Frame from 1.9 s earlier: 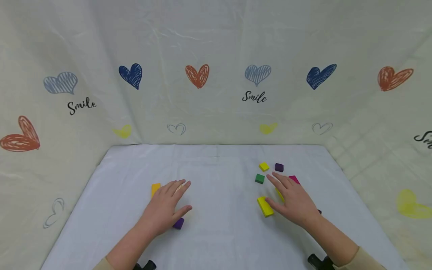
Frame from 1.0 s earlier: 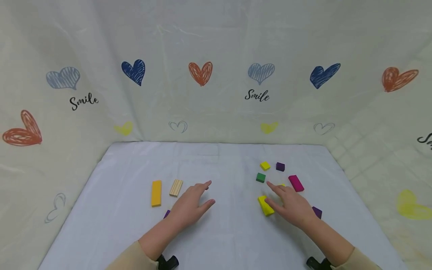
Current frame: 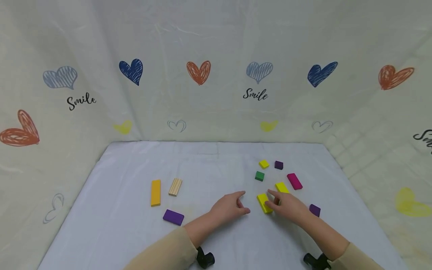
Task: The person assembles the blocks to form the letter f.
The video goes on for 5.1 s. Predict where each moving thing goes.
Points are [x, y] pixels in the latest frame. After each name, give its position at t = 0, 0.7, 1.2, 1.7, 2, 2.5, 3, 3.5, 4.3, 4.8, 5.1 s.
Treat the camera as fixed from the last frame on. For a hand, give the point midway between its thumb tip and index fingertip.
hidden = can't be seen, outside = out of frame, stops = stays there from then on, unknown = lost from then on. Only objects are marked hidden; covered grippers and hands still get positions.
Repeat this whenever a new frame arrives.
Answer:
yellow rectangular block: [265, 203] [264, 203] [265, 203] [265, 203] [264, 199] [254, 194] [238, 195] [226, 202] [226, 207] stops
left hand: [253, 203] [266, 205] [268, 205] [269, 209] [267, 203] [258, 195] [242, 196] [230, 203] [230, 209] stops
right hand: [272, 200] [270, 201] [270, 201] [270, 200] [269, 197] [261, 191] [245, 193] [234, 201] [234, 208] stops

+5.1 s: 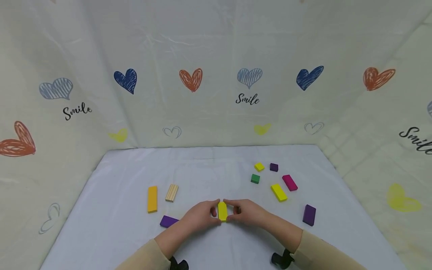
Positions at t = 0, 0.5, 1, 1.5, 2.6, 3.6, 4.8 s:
purple rectangular block: [169, 221] [169, 221] [169, 221] [169, 221] [170, 224] [170, 224] [187, 204]
left hand: [227, 213] [225, 210] [216, 204] [195, 204] [179, 226] [182, 227] [195, 200]

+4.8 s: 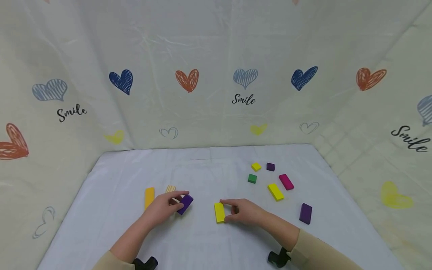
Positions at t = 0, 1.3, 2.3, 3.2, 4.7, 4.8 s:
purple rectangular block: [184, 204] [210, 191] [217, 193] stops
left hand: [192, 200] [217, 186] [222, 191] [224, 194] [221, 198] [221, 198]

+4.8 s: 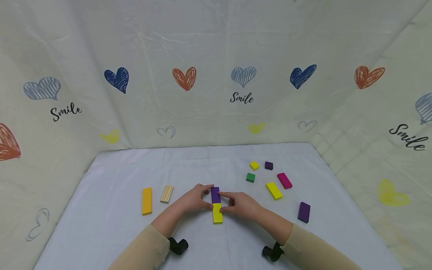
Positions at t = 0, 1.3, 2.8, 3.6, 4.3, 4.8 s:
left hand: [220, 198] [207, 189] [152, 196] [153, 198] [152, 195] [147, 187]

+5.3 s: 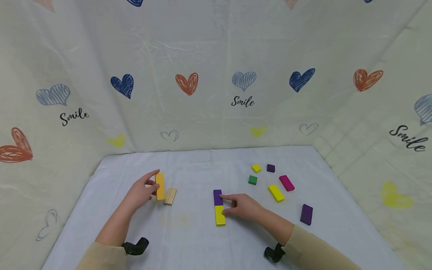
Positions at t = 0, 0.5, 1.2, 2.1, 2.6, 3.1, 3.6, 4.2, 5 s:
yellow rectangular block: [220, 215] [220, 215] [220, 215] [220, 215] [220, 216] [220, 217] [221, 223] [221, 226] [220, 227]
purple rectangular block: [218, 197] [218, 197] [218, 197] [218, 197] [218, 197] [218, 199] [219, 204] stops
long orange block: [160, 187] [186, 177] [211, 174] [216, 178] [217, 178] [216, 180] [216, 185] stops
left hand: [164, 178] [190, 170] [215, 167] [221, 171] [221, 172] [221, 175] [221, 180] stops

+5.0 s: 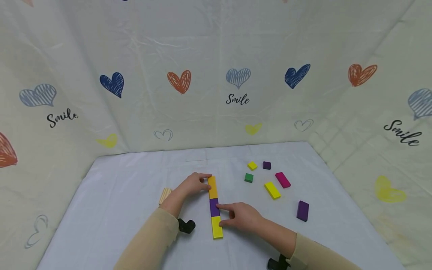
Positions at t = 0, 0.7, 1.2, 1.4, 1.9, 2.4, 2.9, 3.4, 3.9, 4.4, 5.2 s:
striped natural wood block: [165, 195] [165, 195] [165, 195] [165, 195] [165, 195] [165, 195] [165, 195] [165, 196] [165, 197] [169, 193] [191, 185]
left hand: [217, 182] [217, 183] [217, 183] [215, 181] [208, 179] [189, 182] [173, 190] [174, 195] [173, 196] [176, 191] [196, 184]
right hand: [223, 218] [222, 208] stops

